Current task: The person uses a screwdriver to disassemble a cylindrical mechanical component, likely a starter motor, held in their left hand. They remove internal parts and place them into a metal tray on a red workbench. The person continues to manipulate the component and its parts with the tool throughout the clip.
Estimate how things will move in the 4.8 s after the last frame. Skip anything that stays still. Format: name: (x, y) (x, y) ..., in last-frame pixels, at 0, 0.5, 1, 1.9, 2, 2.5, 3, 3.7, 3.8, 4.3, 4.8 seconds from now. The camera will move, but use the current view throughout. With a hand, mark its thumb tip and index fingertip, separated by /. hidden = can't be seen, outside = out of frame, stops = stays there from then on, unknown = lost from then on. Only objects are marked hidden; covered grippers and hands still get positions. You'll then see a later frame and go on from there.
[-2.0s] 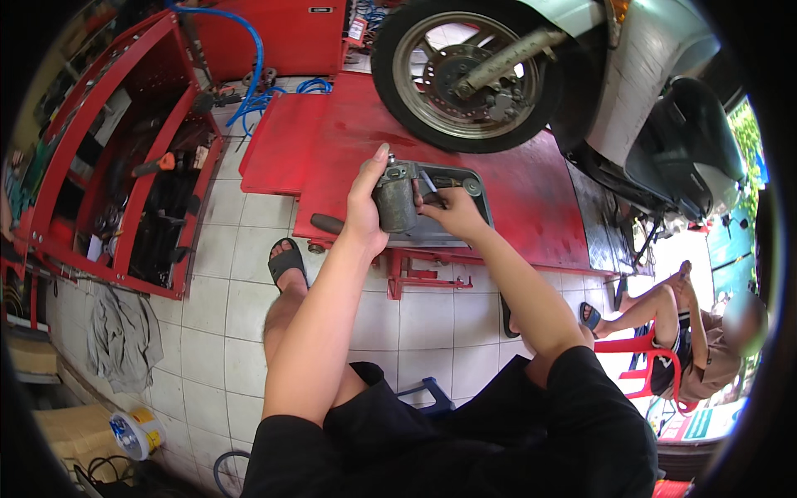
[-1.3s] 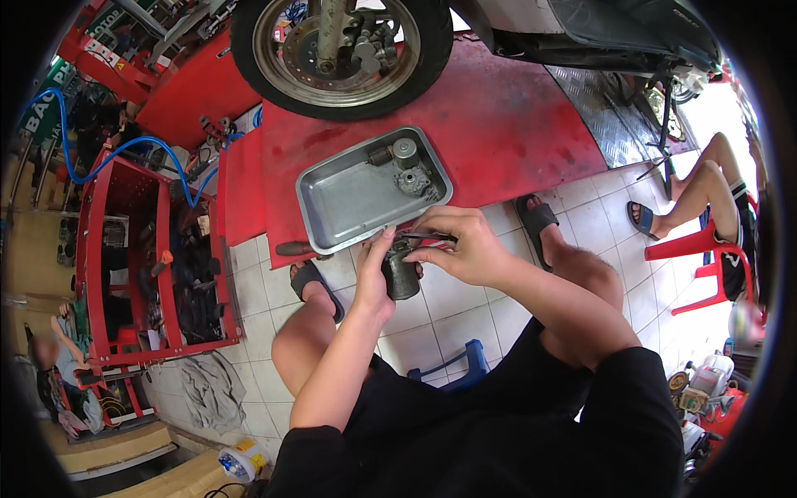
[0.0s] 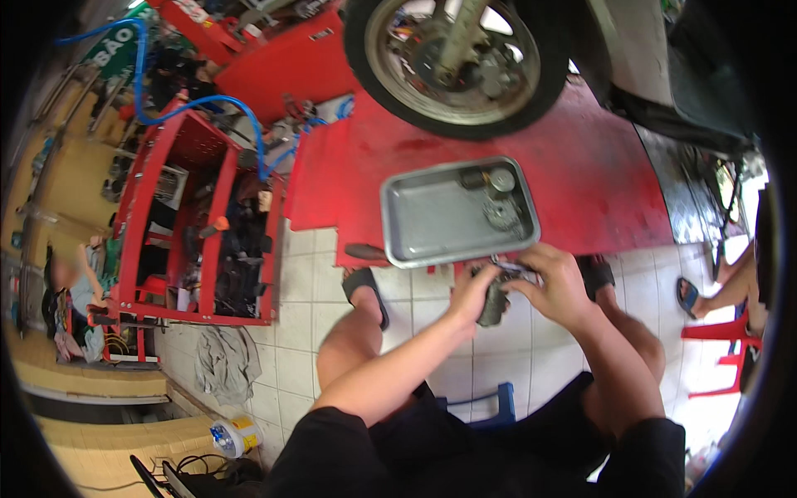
T-handle socket driver: (518, 269) (515, 273) (540, 240) (562, 248) (562, 250) (557, 254) (561, 264) (563, 263) (564, 263) (564, 291) (563, 282)
left hand: (492, 259)/(501, 264) (488, 251)/(502, 268) (478, 250)/(499, 268) (483, 256)/(498, 275) (484, 257)/(497, 276) (491, 265)/(498, 285) (490, 266)/(499, 286) (495, 268)/(507, 290) (495, 269)/(506, 291) (495, 270)/(503, 286) (489, 268)/(499, 283)
right hand: (508, 284)/(518, 264) (506, 281)/(511, 264) (549, 253)/(545, 241) (556, 251)/(547, 243) (553, 254)/(545, 248) (537, 267)/(534, 247) (541, 270)/(537, 244) (542, 275)/(537, 250) (545, 275)/(537, 258) (533, 293)/(530, 287) (533, 286)/(532, 281)

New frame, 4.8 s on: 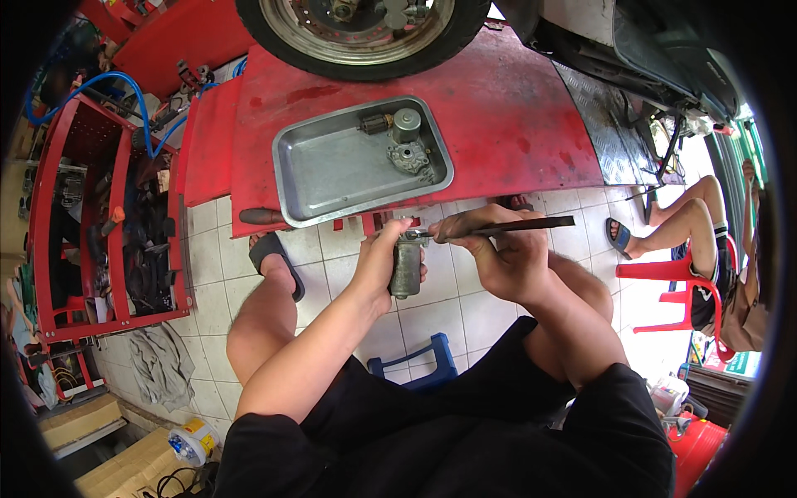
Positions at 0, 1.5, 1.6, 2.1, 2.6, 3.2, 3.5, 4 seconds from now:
assembled grey starter motor: (406, 265) (267, 174) (271, 172) (278, 172) (274, 174) (285, 175) (357, 200) (403, 257)
T-handle socket driver: (496, 228) (363, 176) (360, 177) (356, 185) (357, 182) (406, 143) (460, 167) (419, 217)
left hand: (403, 217)/(417, 234) (227, 147)/(255, 145) (234, 145)/(261, 143) (240, 143)/(269, 143) (236, 146)/(265, 145) (249, 142)/(280, 144) (330, 149)/(363, 167) (394, 201)/(411, 215)
right hand: (459, 234)/(457, 229) (359, 198)/(368, 175) (359, 198)/(367, 175) (351, 199)/(358, 181) (351, 196)/(356, 181) (395, 167)/(404, 160) (431, 196)/(434, 190) (419, 240)/(419, 217)

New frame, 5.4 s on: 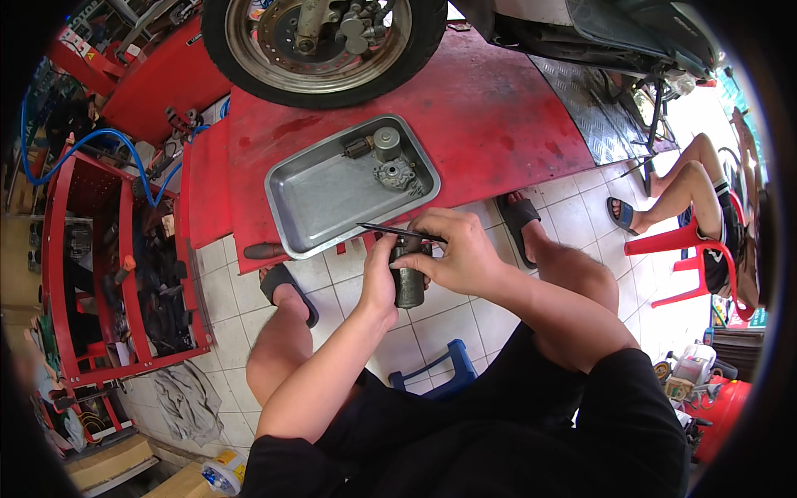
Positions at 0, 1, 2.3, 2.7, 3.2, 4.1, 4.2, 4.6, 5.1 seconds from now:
assembled grey starter motor: (408, 278) (409, 276) (413, 274) (411, 273) (414, 275) (411, 278) (403, 274) (399, 258) (407, 256)
T-handle socket driver: (408, 233) (402, 236) (479, 215) (477, 218) (473, 211) (372, 214) (362, 215) (351, 204) (347, 171)
left hand: (388, 232)/(417, 242) (388, 223)/(419, 235) (403, 232)/(420, 244) (401, 231)/(417, 246) (403, 234)/(420, 249) (402, 233)/(416, 243) (389, 227)/(404, 233) (385, 219)/(404, 233) (392, 215)/(413, 234)
right hand: (403, 264)/(412, 234) (404, 259)/(413, 233) (455, 226)/(462, 206) (450, 236)/(443, 200) (447, 235)/(442, 213) (412, 242)/(402, 213) (385, 239)/(382, 221) (357, 202)/(365, 192) (363, 182)/(363, 178)

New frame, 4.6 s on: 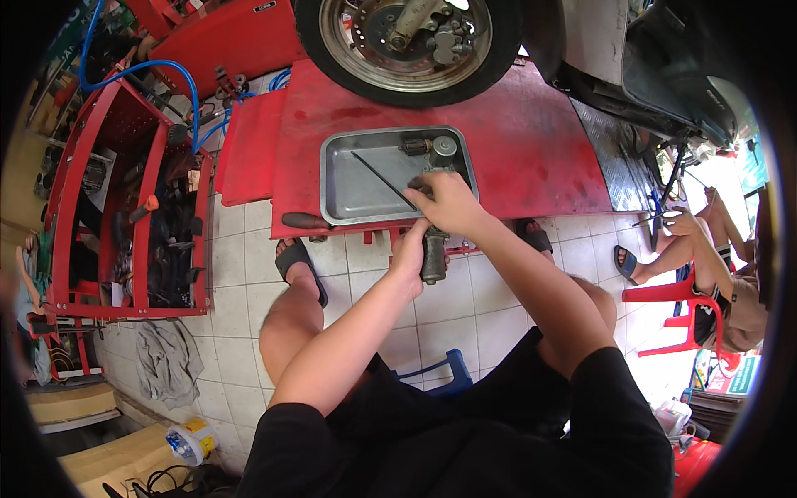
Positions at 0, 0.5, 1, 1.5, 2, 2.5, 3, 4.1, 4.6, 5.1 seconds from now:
assembled grey starter motor: (433, 254) (444, 252) (443, 262) (445, 266) (446, 267) (446, 266) (446, 268) (446, 272) (443, 270) (439, 266)
T-handle socket driver: (401, 194) (402, 164) (529, 198) (526, 210) (519, 218) (522, 221) (520, 227) (524, 216) (524, 228) (523, 232)
left hand: (430, 215)/(442, 232) (438, 212)/(452, 234) (442, 218)/(454, 243) (444, 221)/(460, 243) (447, 221)/(458, 242) (447, 220)/(457, 239) (446, 221)/(458, 243) (450, 230)/(456, 250) (447, 229)/(453, 247) (442, 224)/(452, 241)
right hand: (409, 193)/(415, 187) (415, 177)/(415, 175) (507, 207)/(495, 202) (496, 225)/(490, 215) (492, 231)/(487, 222) (492, 233)/(487, 224) (489, 236)/(486, 227) (509, 227)/(505, 214) (502, 232)/(500, 226) (497, 238)/(487, 230)

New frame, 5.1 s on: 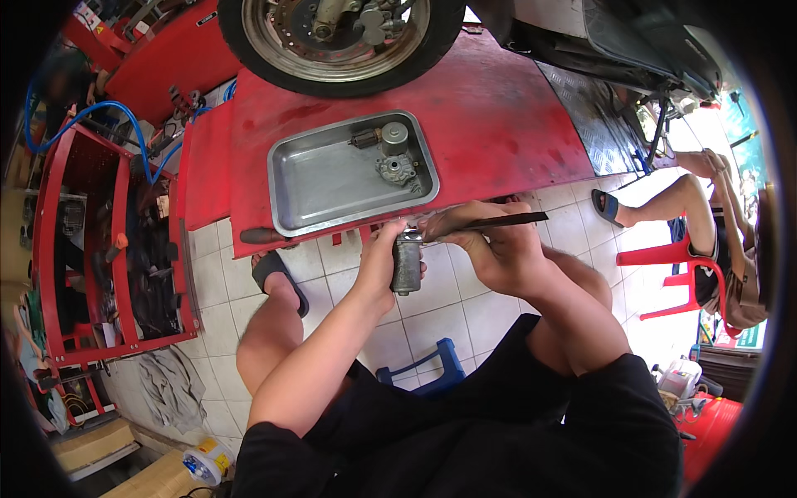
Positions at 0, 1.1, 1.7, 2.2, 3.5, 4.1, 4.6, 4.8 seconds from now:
assembled grey starter motor: (406, 263) (324, 195) (299, 157) (294, 171) (315, 176) stops
T-handle socket driver: (483, 223) (422, 162) (426, 165) (462, 157) (430, 116) (429, 114) (428, 158) (414, 163)
cylindrical metal motor housing: (394, 137) (394, 137) (394, 137) (394, 137) (394, 137) (395, 140) (377, 142) (328, 212)
left hand: (400, 219)/(415, 235) (341, 193)/(309, 171) (314, 167)/(275, 153) (303, 178)/(267, 176) (420, 287)/(405, 261) (419, 271)/(402, 244) (418, 207)/(381, 162) (396, 195)/(359, 154)
right hand: (454, 232)/(439, 227) (459, 202)/(453, 185) (462, 194)/(453, 182) (479, 189)/(475, 177) (421, 139)/(434, 124) (412, 129)/(433, 116) (418, 124)/(410, 143) (393, 153)/(390, 167)

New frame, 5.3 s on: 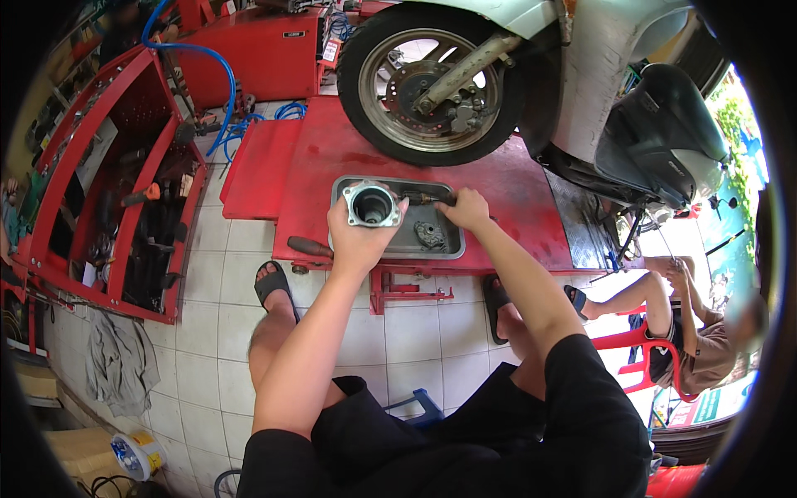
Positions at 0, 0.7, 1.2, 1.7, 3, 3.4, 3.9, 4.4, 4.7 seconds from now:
T-handle socket driver: (448, 198) (441, 191) (543, 237) (500, 278) (465, 305) (459, 307) (456, 312) (472, 252) (424, 221)
cylindrical metal motor housing: (371, 207) (412, 212) (448, 265) (451, 274) (460, 279) (457, 286) (455, 290) (416, 245) (381, 216)
motor armature with copper windings: (426, 198) (434, 199) (507, 238) (497, 261) (463, 281) (458, 288) (451, 293) (414, 243) (381, 210)
left hand: (408, 206)/(389, 195) (437, 220)/(420, 205) (457, 282)/(449, 260) (458, 298)/(454, 270) (464, 283)/(463, 273) (462, 295)/(462, 284) (460, 294)/(459, 281) (427, 261)/(420, 242) (402, 229)/(388, 216)
right hand: (442, 208)/(453, 204) (441, 200)/(447, 199) (524, 220)/(525, 245) (499, 253)/(506, 267) (459, 290)/(470, 286) (453, 297)/(466, 291) (445, 300)/(461, 299) (460, 254)/(469, 251) (426, 243)/(445, 226)

